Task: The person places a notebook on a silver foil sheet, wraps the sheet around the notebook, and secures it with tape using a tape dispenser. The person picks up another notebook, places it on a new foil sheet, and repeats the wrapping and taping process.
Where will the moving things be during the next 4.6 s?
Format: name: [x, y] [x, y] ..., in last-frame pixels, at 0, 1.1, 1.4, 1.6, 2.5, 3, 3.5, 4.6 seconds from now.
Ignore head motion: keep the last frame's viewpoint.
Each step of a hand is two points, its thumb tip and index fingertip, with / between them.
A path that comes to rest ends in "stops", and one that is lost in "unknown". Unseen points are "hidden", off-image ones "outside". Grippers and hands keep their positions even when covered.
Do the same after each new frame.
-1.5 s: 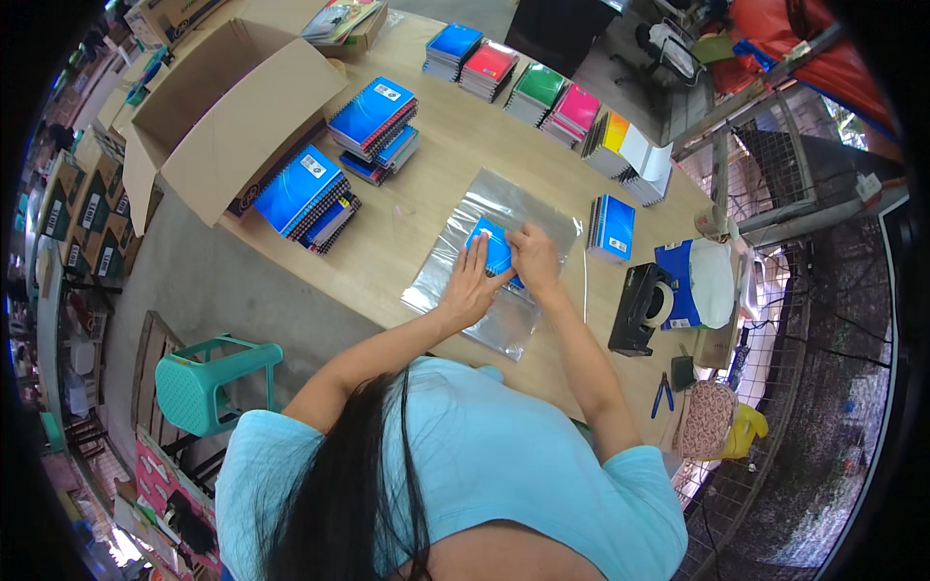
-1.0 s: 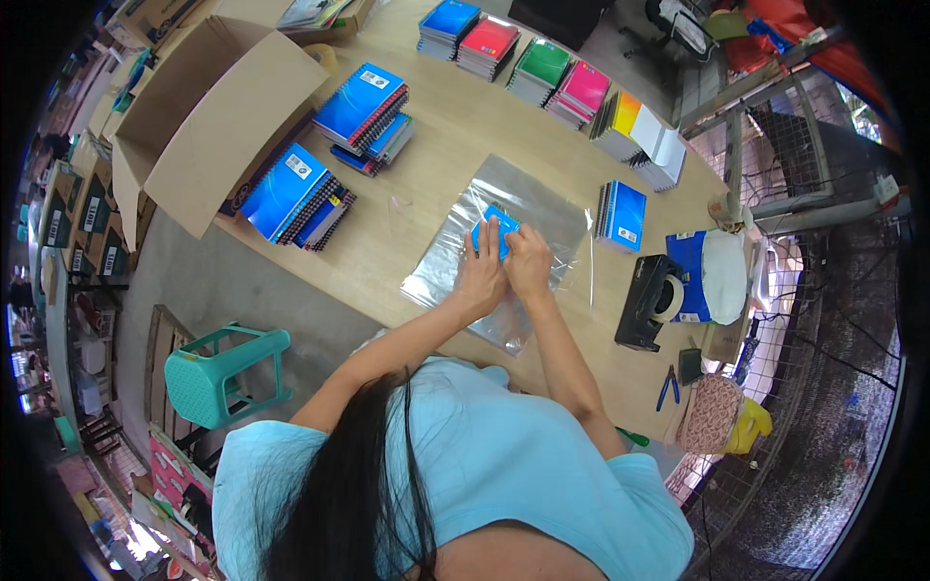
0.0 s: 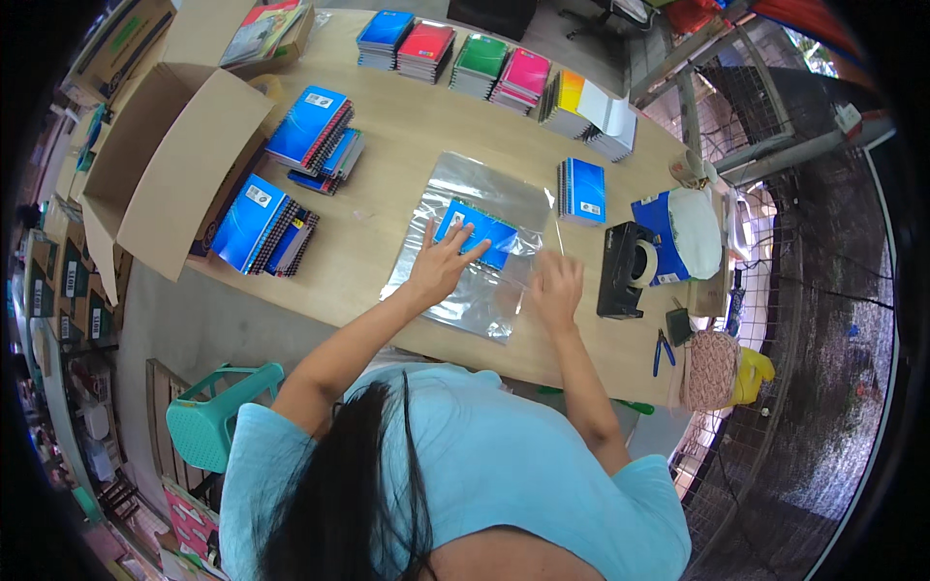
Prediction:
stack of small blue spiral notebooks: [477, 234] [475, 235] [481, 235] [477, 235] [475, 234] [482, 260] stops
clear shiny wrapping sheet: [480, 235] [477, 237] [484, 236] [480, 236] [475, 236] [482, 260] stops
left hand: [456, 260]/[489, 242] [444, 264]/[483, 239] [452, 259]/[489, 241] [447, 261]/[485, 242] [478, 273]/[459, 242] [452, 293]/[432, 242] [427, 288]/[490, 279] [483, 273]/[476, 264]
right hand: [526, 273]/[531, 254] [621, 321]/[610, 322] [616, 339]/[614, 338] [553, 281]/[564, 261] [477, 257]/[491, 206] [499, 281]/[534, 239] [506, 265]/[507, 256] [485, 249]/[523, 192]

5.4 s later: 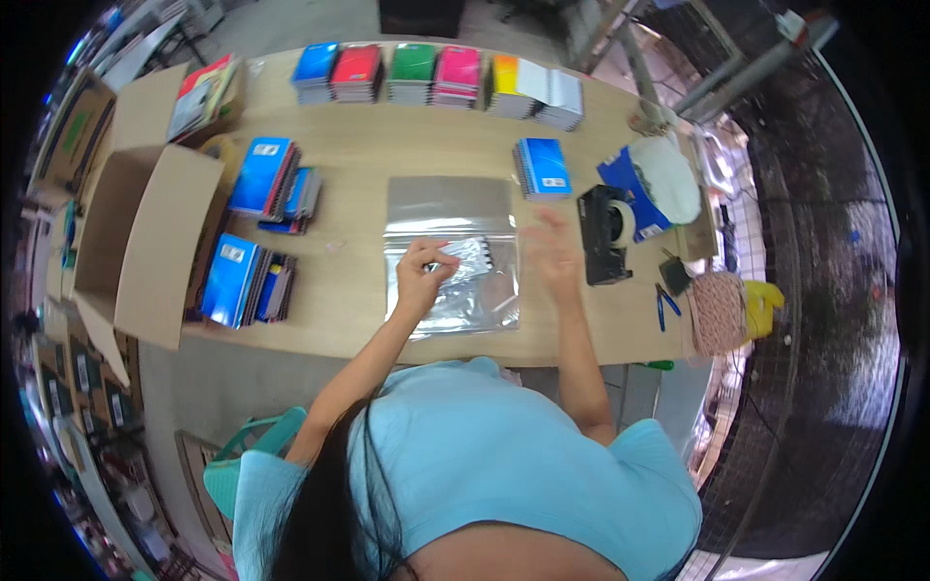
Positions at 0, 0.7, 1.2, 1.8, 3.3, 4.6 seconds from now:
left hand: [454, 271]/[456, 262] [454, 269]/[458, 262] [460, 269]/[461, 265] [481, 277]/[484, 205] [462, 289]/[425, 248] [430, 317]/[471, 286]
right hand: [542, 247]/[542, 232] [611, 284]/[608, 288] [514, 267]/[512, 276] [474, 273]/[481, 290] [463, 300]/[488, 237] [458, 268]/[455, 256]

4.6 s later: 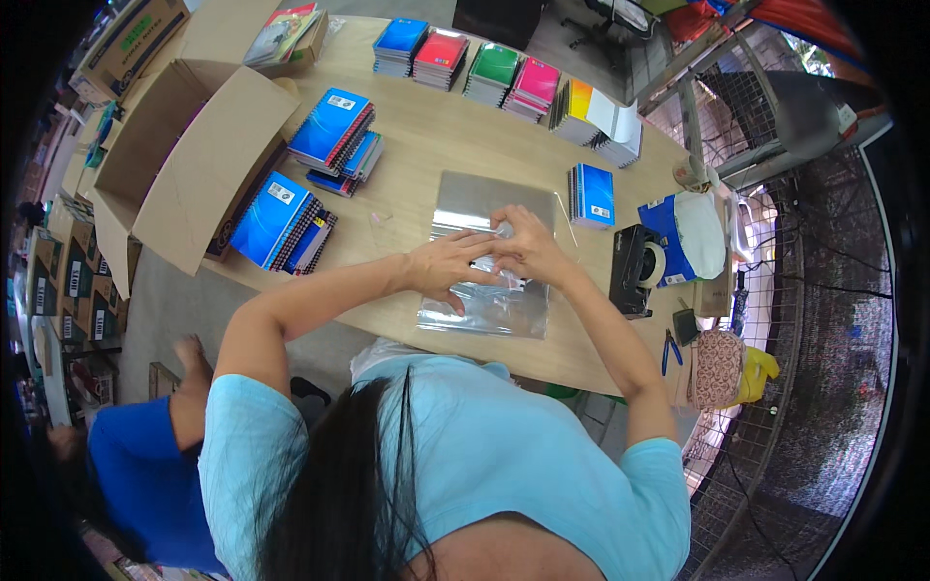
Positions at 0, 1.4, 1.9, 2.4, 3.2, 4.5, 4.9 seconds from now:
stack of small blue spiral notebooks: [497, 267] [498, 263] [497, 264] [503, 268] [503, 279] [155, 184] [143, 184]
clear shiny wrapping sheet: [497, 267] [495, 263] [494, 263] [501, 268] [503, 278] [164, 184] [133, 188]
left hand: [458, 308]/[507, 287] [488, 265]/[493, 255] [487, 269]/[494, 258] [497, 271]/[495, 271] [490, 301]/[504, 254] [443, 317]/[460, 283] [429, 313]/[441, 291]
right hand: [497, 267]/[498, 255] [617, 280]/[624, 273] [647, 303]/[642, 306] [554, 290]/[564, 275] [539, 299]/[538, 292] [156, 195]/[175, 160] [447, 157]/[461, 127]

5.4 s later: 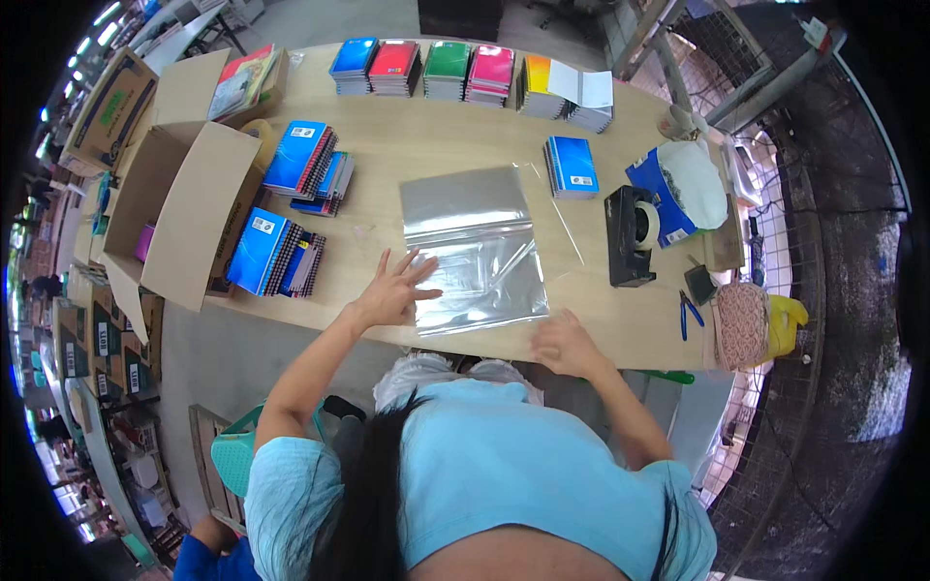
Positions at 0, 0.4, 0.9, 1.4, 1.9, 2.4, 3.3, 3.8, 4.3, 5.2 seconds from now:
stack of small blue spiral notebooks: [571, 166] [571, 166] [571, 166] [571, 166] [561, 174] [567, 169] [497, 254] [492, 267] [487, 263] [481, 261]
clear shiny wrapping sheet: [487, 261] [486, 254] [501, 274] [500, 301] [504, 299] [504, 299] [504, 299] [504, 299] [504, 299] [492, 295]
pile of silvery wrapping sheets: [472, 248] [465, 244] [478, 265] [485, 269] stops
left hand: [413, 306]/[437, 290] [476, 337]/[482, 288] [473, 366]/[489, 331] [455, 330]/[481, 305] [563, 186]/[546, 187] [569, 159]/[549, 173] [490, 286]/[470, 235] [438, 305]/[415, 235] [439, 305]/[418, 241] [453, 293]/[457, 271]
right hand: [530, 352]/[526, 336] [525, 321]/[526, 308] [502, 312]/[526, 272] [532, 330]/[545, 288] [565, 149]/[572, 175] [571, 154]/[571, 168] [488, 266]/[514, 235] [466, 262]/[477, 237] [464, 258]/[475, 223] [490, 306]/[489, 277]

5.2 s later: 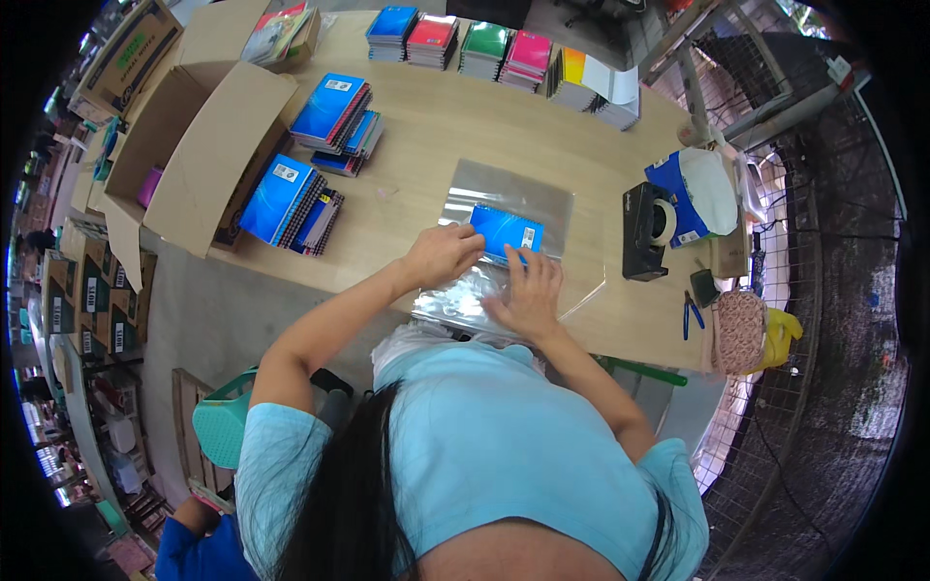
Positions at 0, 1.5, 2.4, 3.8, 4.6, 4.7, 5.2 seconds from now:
clear shiny wrapping sheet: [503, 276] [501, 237] [499, 230] [504, 238] [507, 243] [499, 246] [495, 244]
left hand: [473, 265]/[479, 243] [505, 301]/[528, 266] [504, 289]/[519, 249] [506, 270]/[504, 235] [485, 268]/[515, 249] [481, 271]/[511, 250] [474, 270]/[516, 247]
right hand: [510, 282]/[513, 252] [522, 196]/[520, 193] [512, 201]/[510, 190] [505, 244]/[505, 241] [515, 277]/[523, 260] [580, 261]/[587, 252] [656, 283]/[654, 287]

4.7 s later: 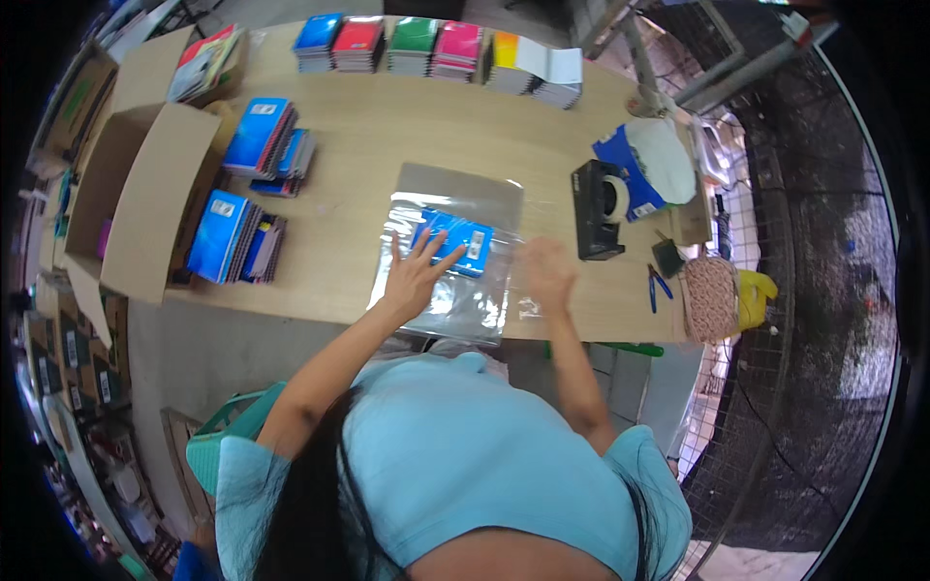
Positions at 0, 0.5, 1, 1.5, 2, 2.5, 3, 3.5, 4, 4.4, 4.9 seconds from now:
left hand: [432, 273]/[459, 248] [425, 274]/[463, 245] [431, 270]/[465, 247] [402, 282]/[391, 250] [452, 288]/[406, 230] [409, 285]/[434, 249] [395, 280]/[457, 261] [445, 268]/[444, 239] [455, 250]/[444, 229] [454, 245]/[450, 213] [446, 248]/[444, 241]
right hand: [532, 251]/[538, 241] [617, 262]/[615, 265] [459, 233]/[472, 181] [461, 244]/[468, 183] [442, 270]/[471, 218] [488, 269]/[484, 252] [455, 241]/[448, 228] [445, 240]/[474, 165] [445, 237]/[466, 171] [466, 235]/[463, 224] [622, 225]/[628, 226]

